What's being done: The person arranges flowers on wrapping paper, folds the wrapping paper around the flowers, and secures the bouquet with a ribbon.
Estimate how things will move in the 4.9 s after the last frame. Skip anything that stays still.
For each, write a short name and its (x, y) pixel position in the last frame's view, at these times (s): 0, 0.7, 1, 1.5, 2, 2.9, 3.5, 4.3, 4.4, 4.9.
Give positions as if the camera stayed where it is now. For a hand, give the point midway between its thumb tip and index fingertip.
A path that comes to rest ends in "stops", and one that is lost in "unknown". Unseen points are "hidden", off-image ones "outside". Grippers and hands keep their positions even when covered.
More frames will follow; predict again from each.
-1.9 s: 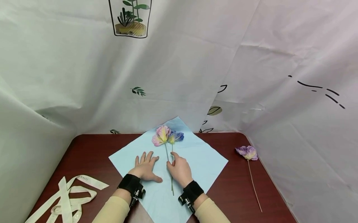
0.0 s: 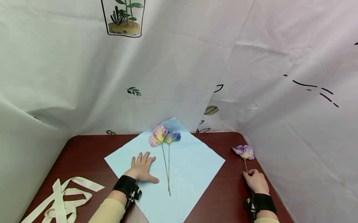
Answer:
purple flower with stem: (246, 163) (245, 162) (245, 163) (245, 162) (231, 150) (178, 143) (174, 145) (170, 142) stops
right hand: (250, 175) (249, 176) (252, 177) (251, 176) (229, 162) (177, 156) (171, 157) (167, 155) stops

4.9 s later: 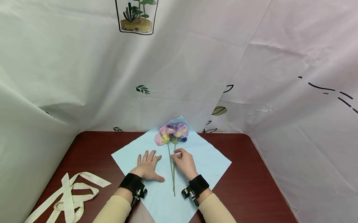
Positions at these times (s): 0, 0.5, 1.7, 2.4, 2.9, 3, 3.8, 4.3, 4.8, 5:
purple flower with stem: (177, 142) (177, 138) (183, 148) stops
right hand: (173, 155) (172, 153) (184, 174) (193, 207) (196, 215) (196, 217) (198, 219) (204, 208) (206, 209) (208, 210)

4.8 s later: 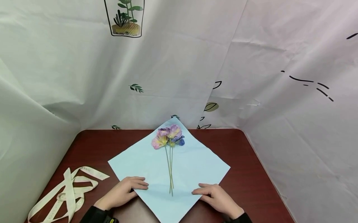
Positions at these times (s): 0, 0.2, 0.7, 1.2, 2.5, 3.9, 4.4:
left hand: (142, 191) (144, 191) (143, 192) (139, 188) (132, 188) (184, 200) (184, 200)
right hand: (197, 197) (200, 198) (199, 200) (201, 197) (210, 192) (197, 184) (180, 199)

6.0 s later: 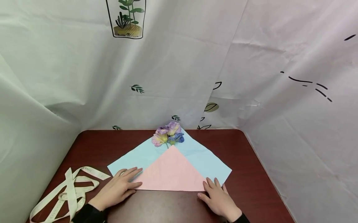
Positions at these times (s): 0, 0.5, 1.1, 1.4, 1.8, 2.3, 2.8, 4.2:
blue and pink wrapping paper: (170, 165) (170, 166) (169, 166) (171, 166) (176, 165) (178, 164) stops
left hand: (139, 191) (138, 192) (140, 193) (145, 189) (153, 186) (169, 186) (157, 178) (168, 179)
right hand: (201, 191) (173, 193) (174, 190) (173, 189) (168, 189) (167, 188) (168, 188) (180, 181)

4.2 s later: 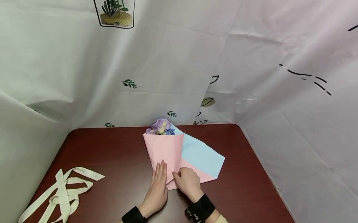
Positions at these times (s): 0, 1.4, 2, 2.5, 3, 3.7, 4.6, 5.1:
left hand: (165, 177) (171, 196) (166, 198) (168, 205) (168, 208) (168, 205) (175, 174) (175, 175)
right hand: (177, 180) (180, 180) (180, 179) (180, 179) (181, 179) (180, 179) (180, 179) (177, 172)

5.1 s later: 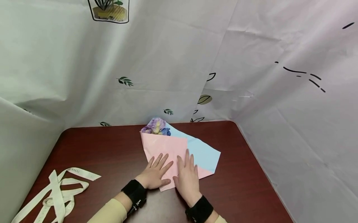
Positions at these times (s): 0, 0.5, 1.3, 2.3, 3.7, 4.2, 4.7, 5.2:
left hand: (172, 173) (168, 169) (145, 149) (173, 169) stops
right hand: (174, 170) (165, 184) (165, 184) (168, 185) (193, 167) (188, 165) (183, 170) (181, 176)

